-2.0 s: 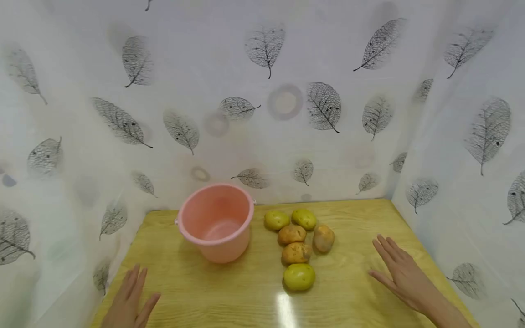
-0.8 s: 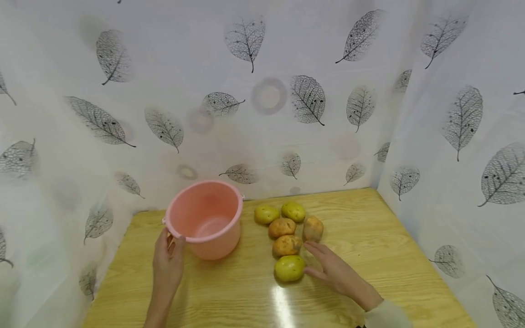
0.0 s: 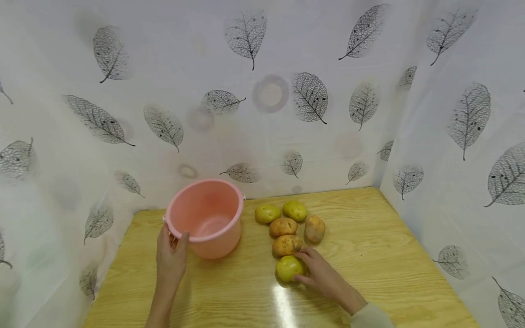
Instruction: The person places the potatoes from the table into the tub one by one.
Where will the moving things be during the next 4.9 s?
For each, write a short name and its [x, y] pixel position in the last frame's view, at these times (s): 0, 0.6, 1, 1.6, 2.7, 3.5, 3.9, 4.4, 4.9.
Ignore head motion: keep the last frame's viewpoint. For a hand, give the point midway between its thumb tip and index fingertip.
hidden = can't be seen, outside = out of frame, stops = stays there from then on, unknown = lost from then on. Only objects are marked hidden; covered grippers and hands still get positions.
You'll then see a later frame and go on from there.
yellow-green potato: [289, 268] [289, 268] [289, 268] [289, 268] [284, 231] [283, 195] [277, 195] [251, 196] [225, 198]
right hand: [293, 268] [291, 268] [291, 268] [290, 268] [284, 232] [284, 197] [277, 197] [250, 197] [224, 200]

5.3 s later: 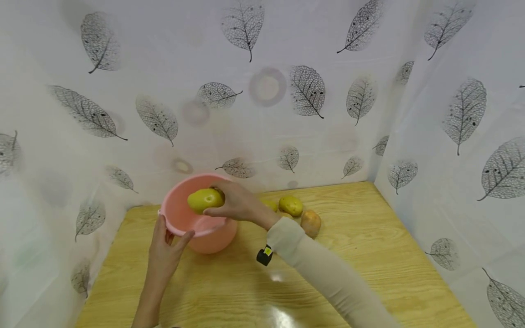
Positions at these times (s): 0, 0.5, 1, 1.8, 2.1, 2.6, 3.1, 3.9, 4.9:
yellow-green potato: [206, 200] [204, 203] [204, 212] [218, 216] [223, 217] stops
right hand: [205, 204] [204, 207] [206, 216] [207, 215] [211, 204] [236, 192] [265, 190] [303, 197] [298, 224]

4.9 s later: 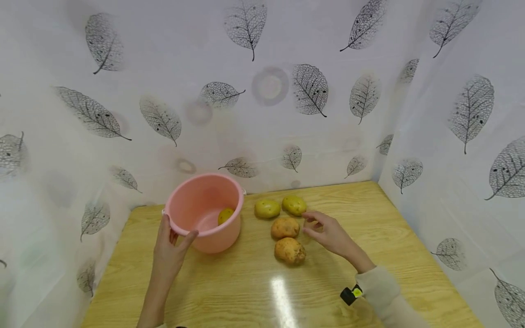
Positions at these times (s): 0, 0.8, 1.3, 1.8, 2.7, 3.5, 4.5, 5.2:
large brown potato with dark spots: [290, 251] [290, 251] [288, 250] [288, 251] [286, 248] [288, 228] [297, 198] [298, 194]
right hand: [301, 223] [294, 246] [291, 250] [291, 252] [289, 248] [291, 227] [300, 197] [302, 193]

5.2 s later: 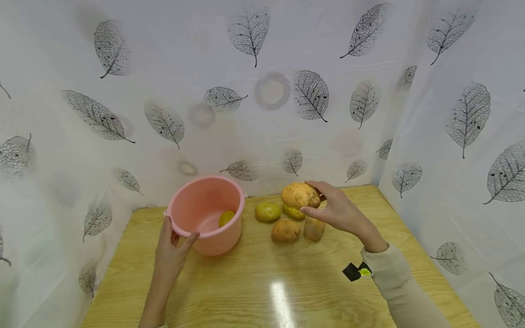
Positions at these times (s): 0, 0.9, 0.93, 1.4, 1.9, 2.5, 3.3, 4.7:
large brown potato with dark spots: [300, 196] [282, 195] [281, 195] [262, 193] [242, 193] [214, 199] [194, 206] [201, 226]
right hand: [303, 196] [284, 195] [283, 195] [263, 193] [240, 195] [211, 201] [190, 211] [198, 219]

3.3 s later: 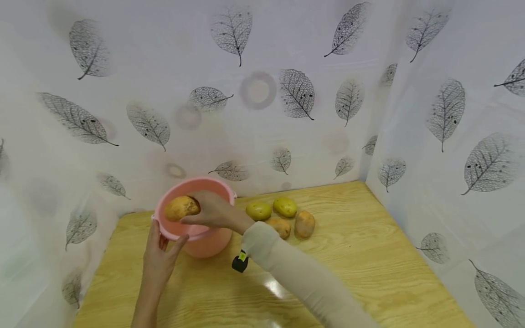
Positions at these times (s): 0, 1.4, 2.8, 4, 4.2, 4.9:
large brown potato with dark spots: [182, 208] [190, 228] [199, 232] stops
right hand: [178, 213] [187, 221] [196, 202] [241, 196] [253, 196] [290, 196]

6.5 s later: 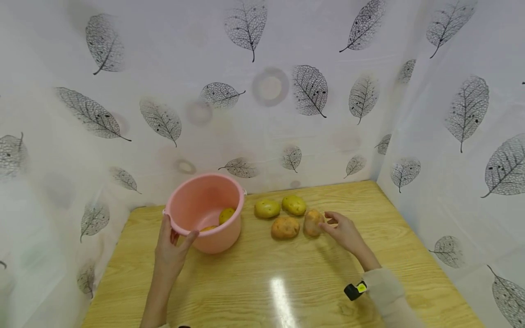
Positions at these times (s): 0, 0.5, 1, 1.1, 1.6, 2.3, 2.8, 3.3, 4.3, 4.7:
small brown potato: [313, 222] [313, 222] [312, 222] [313, 222] [313, 222] [312, 223] [312, 223] [312, 222] [317, 203] [320, 191]
right hand: [323, 218] [321, 225] [319, 226] [319, 225] [317, 223] [316, 224] [316, 224] [316, 223] [321, 202] [325, 191]

